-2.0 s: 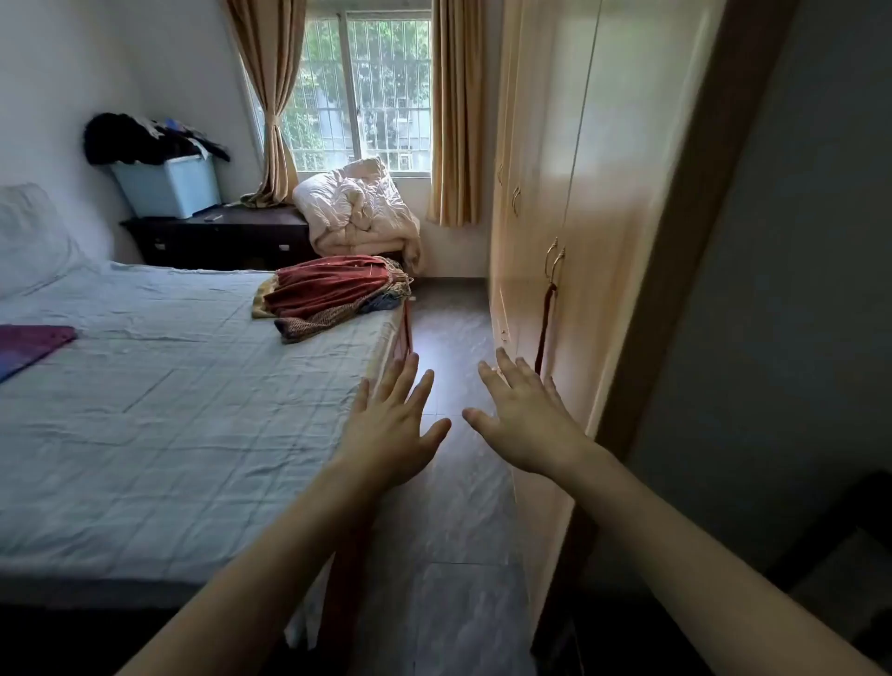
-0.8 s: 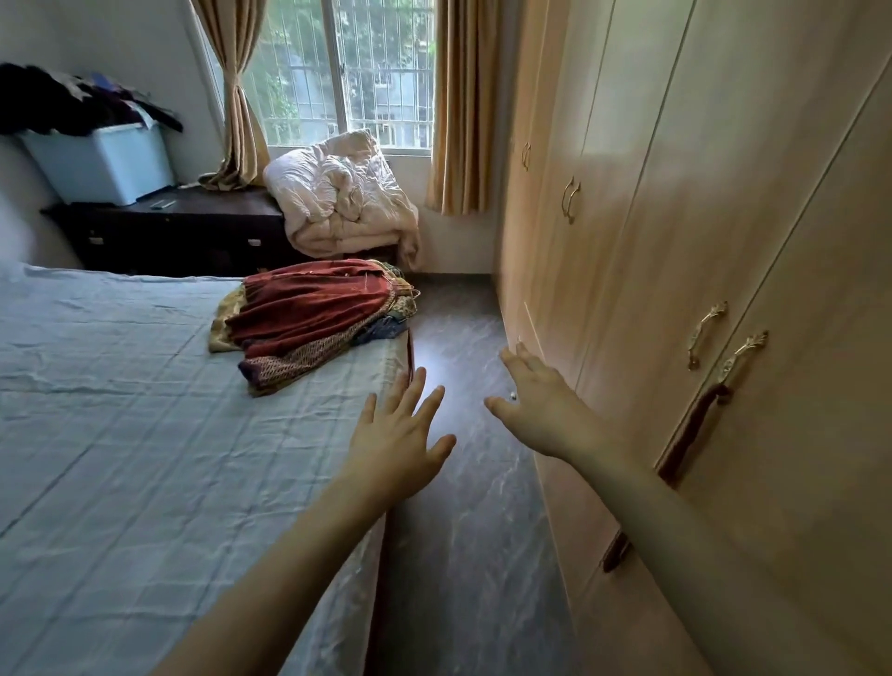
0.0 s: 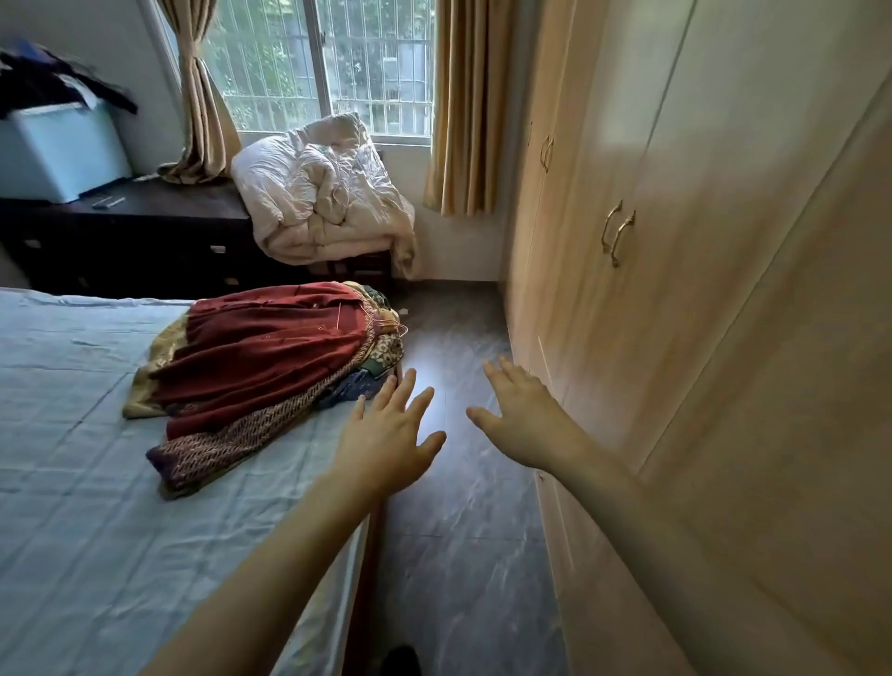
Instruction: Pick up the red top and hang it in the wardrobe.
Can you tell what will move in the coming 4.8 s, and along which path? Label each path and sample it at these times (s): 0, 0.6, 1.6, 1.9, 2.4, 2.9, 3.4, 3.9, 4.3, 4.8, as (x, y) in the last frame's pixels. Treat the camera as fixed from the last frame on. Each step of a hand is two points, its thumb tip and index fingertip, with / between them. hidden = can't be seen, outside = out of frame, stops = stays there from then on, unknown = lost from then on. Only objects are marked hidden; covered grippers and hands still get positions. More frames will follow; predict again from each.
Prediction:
left hand: (445, 426)/(431, 377) (409, 278)/(405, 251) (454, 201)/(447, 189) (448, 185)/(442, 175) (437, 163)/(431, 152) (410, 157)/(398, 147) (363, 153)/(346, 145) (276, 163)/(255, 158) (252, 195)/(231, 196) (292, 242)/(293, 255)
right hand: (467, 404)/(486, 356) (428, 266)/(443, 239) (461, 188)/(468, 177) (456, 177)/(461, 170) (442, 154)/(445, 145) (416, 147)/(414, 138) (367, 139)/(357, 131) (282, 149)/(265, 141) (247, 177)/(224, 173) (269, 228)/(250, 234)

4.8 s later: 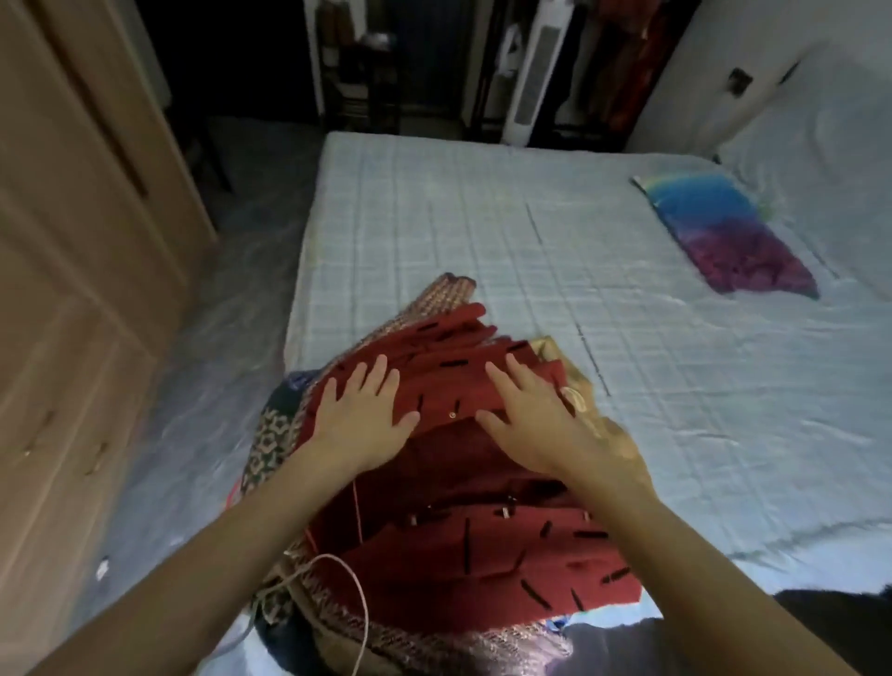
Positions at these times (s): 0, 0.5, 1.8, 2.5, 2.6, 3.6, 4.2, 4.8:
red top with black dashes on an orange hanger: (453, 481) (453, 481) (467, 438) (569, 412) (570, 383) hidden hidden hidden
left hand: (417, 408)/(394, 362) (306, 489)/(261, 467) (355, 480)/(364, 485) (432, 326)/(427, 332) (435, 284)/(424, 288) unknown
right hand: (478, 408)/(491, 357) (372, 451)/(359, 408) (419, 506)/(408, 505) (579, 362)/(563, 348) (587, 325)/(572, 303) outside unknown

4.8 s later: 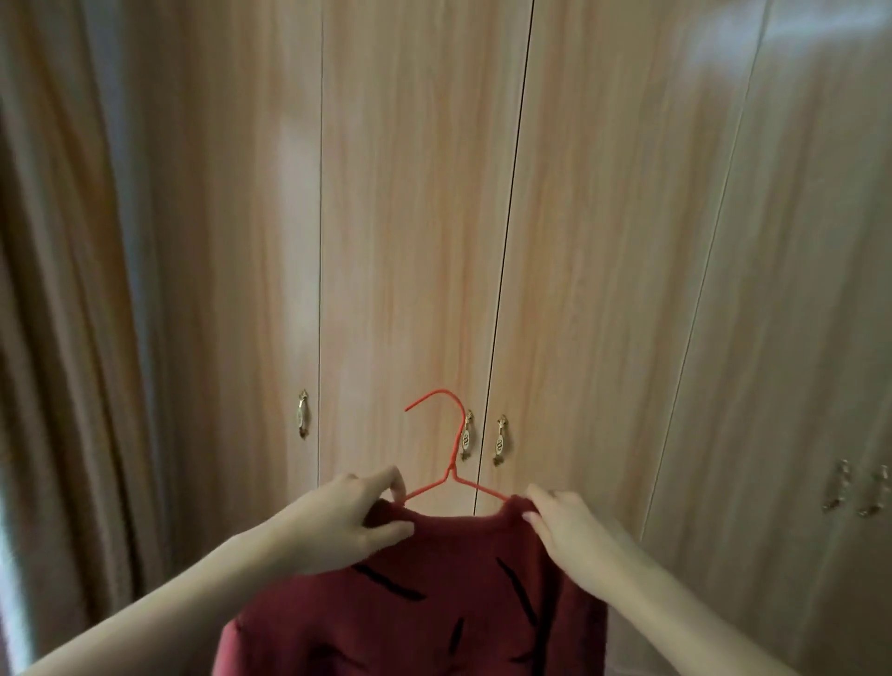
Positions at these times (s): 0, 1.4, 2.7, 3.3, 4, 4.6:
red top with black dashes on an orange hanger: (432, 613) (449, 505) (561, 650) outside (492, 572) (344, 487)
light wooden wardrobe door with brass handle: (606, 293) (587, 340) (665, 390) (796, 393) (715, 408) (715, 408)
light wooden wardrobe door with brass handle: (414, 279) (414, 279) (414, 279) (414, 279) (414, 279) (405, 319)
left hand: (414, 524)/(405, 506) (422, 457)/(417, 464) (526, 578)/(522, 578) (699, 588)/(686, 589) (467, 499)/(462, 512) (327, 458)/(327, 463)
right hand: (520, 508)/(529, 512) (502, 436)/(509, 443) (642, 551)/(645, 555) (835, 627)/(831, 610) (536, 573)/(539, 594) (456, 407)/(476, 390)

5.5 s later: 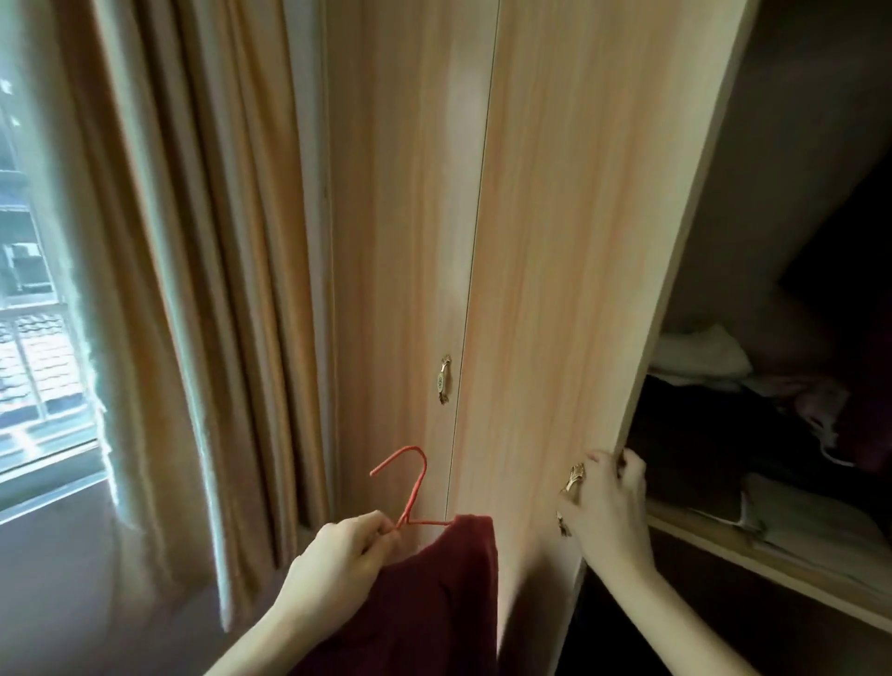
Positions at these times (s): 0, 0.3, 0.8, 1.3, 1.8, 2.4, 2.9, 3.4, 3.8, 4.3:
red top with black dashes on an orange hanger: (425, 613) outside outside (137, 637) (231, 601) (511, 540) (736, 424) (825, 305) (844, 217) outside
light wooden wardrobe door with brass handle: (578, 293) (548, 306) (398, 280) (372, 264) (373, 263) (373, 263) (373, 263) (373, 263) hidden hidden
left hand: (397, 531)/(391, 541) (357, 595)/(352, 608) (245, 603)/(239, 615) (145, 581)/(130, 607) (259, 518)/(240, 540) (551, 441)/(546, 456) (708, 354)/(747, 330) (801, 221)/(800, 196) (832, 101)/(846, 81) outside
right hand: (561, 497)/(590, 458) (505, 509)/(521, 492) (327, 522)/(338, 496) (324, 423)/(316, 420) (349, 475)/(340, 496) (647, 497)/(646, 487) outside outside outside outside

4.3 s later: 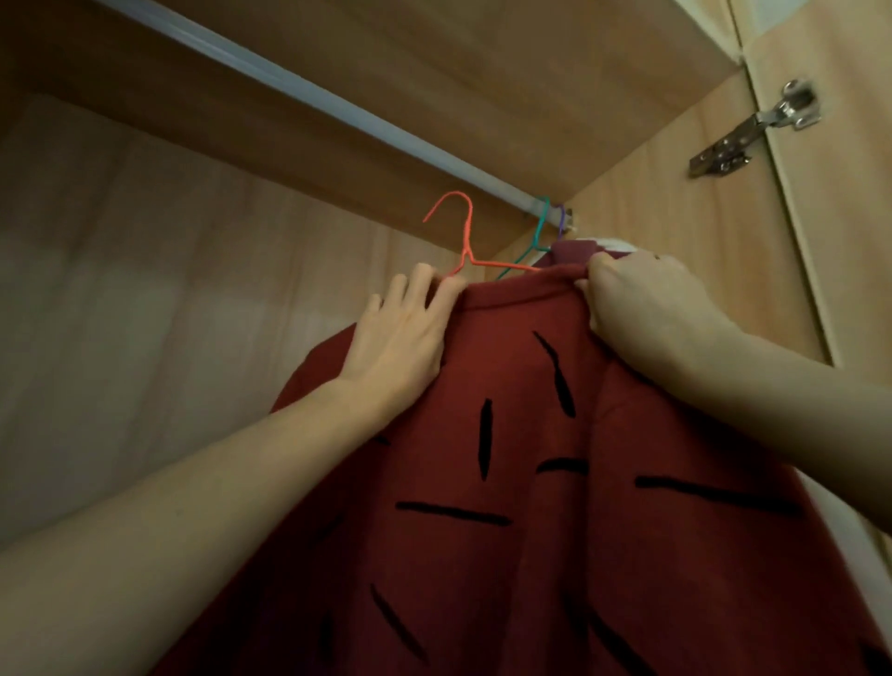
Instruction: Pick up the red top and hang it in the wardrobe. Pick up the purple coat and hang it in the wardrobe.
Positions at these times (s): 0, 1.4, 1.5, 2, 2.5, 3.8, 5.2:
red top with black dashes on an orange hanger: (523, 502) (527, 514) (520, 527) (555, 600) (555, 600) hidden hidden
left hand: (431, 330)/(449, 288) (485, 525)/(475, 494) (482, 591)/(468, 531) outside unknown
right hand: (589, 287)/(603, 276) (511, 404)/(523, 369) (498, 480)/(510, 429) outside unknown

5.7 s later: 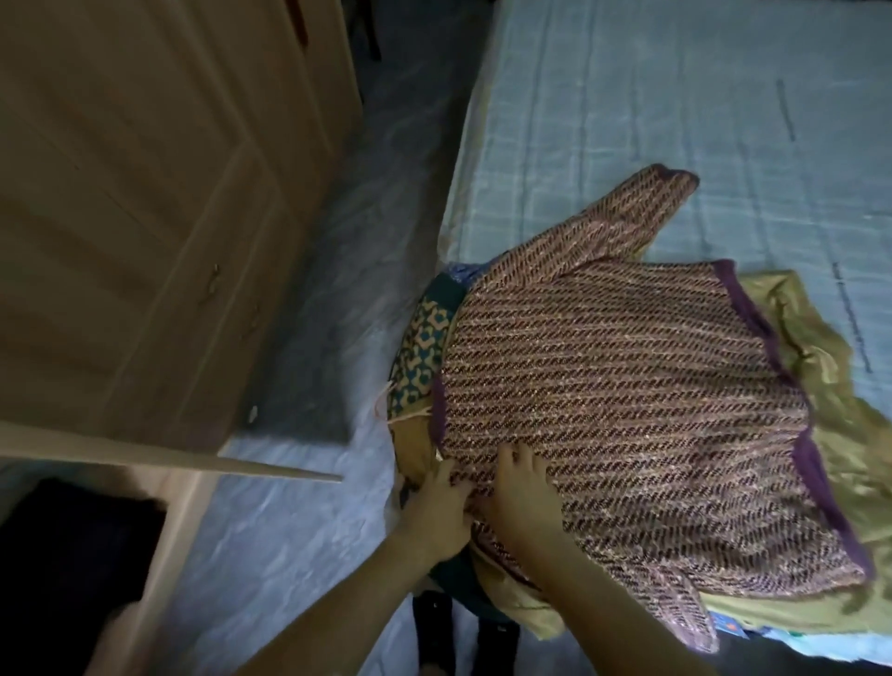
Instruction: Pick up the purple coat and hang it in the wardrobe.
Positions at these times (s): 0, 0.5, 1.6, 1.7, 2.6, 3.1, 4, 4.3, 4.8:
purple tweed coat on a pink hanger: (613, 418) (617, 423) (664, 419) (674, 423) (882, 414) (776, 257) hidden hidden hidden
left hand: (473, 504)/(481, 485) (464, 476)/(467, 458) (536, 463)/(525, 439) (539, 465)/(531, 442) outside unknown
right hand: (484, 492)/(503, 450) (482, 492)/(508, 459) (541, 470)/(558, 454) (575, 459)/(578, 437) outside unknown

